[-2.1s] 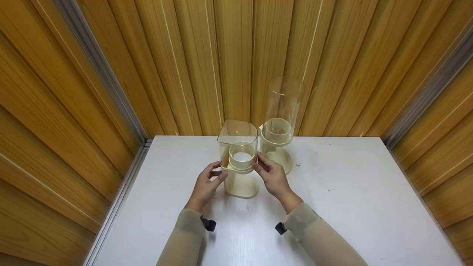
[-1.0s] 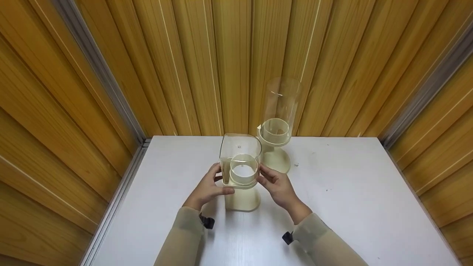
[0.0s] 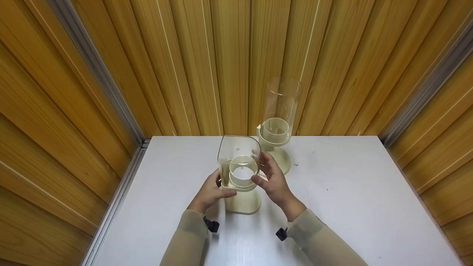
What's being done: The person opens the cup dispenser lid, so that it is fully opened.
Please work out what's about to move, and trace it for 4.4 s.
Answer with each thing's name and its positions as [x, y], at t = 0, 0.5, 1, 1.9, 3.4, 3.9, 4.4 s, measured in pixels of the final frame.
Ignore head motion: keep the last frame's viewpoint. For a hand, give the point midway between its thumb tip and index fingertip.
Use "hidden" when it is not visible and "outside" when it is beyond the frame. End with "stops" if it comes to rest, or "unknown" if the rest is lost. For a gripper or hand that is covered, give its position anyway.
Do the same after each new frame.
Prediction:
right hand: [257, 164] [246, 166] stops

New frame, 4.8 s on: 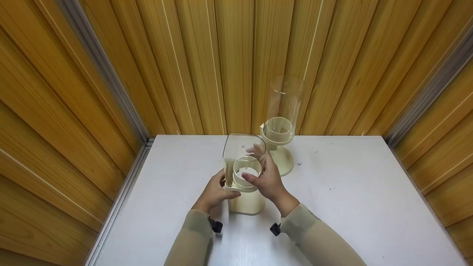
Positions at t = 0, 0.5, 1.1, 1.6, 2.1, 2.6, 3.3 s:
square clear dispenser lid: [245, 159] [252, 150] [250, 152] [247, 154] [246, 156] [250, 154] [268, 147]
right hand: [251, 162] [258, 153] [255, 156] [253, 157] [252, 159] [255, 158] [272, 152]

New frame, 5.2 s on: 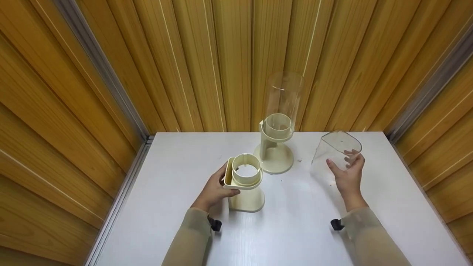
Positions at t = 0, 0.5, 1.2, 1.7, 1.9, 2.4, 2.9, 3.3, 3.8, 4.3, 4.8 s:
square clear dispenser lid: [336, 156] [350, 159] [360, 157] stops
right hand: [343, 157] [357, 162] [367, 161] [367, 160] [367, 160] [365, 161] [365, 163] [367, 163] [378, 159] [366, 151] [346, 150]

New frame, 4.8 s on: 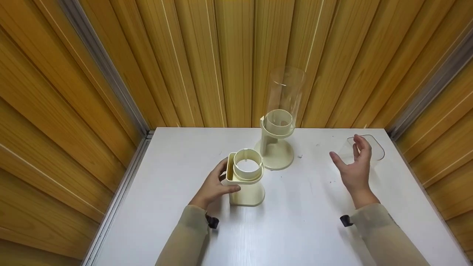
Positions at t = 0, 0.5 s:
left hand: [241, 174] [230, 155]

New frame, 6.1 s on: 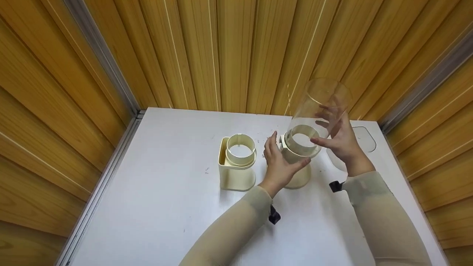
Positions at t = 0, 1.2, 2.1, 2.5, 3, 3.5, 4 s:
round cream cup dispenser base: [297, 157] [299, 169] stops
tall round clear dispenser lid: [319, 115] [321, 127] [322, 130] [322, 128] [322, 128] [322, 128] hidden
left hand: [297, 147] [297, 164] stops
right hand: [325, 120] [325, 137] stops

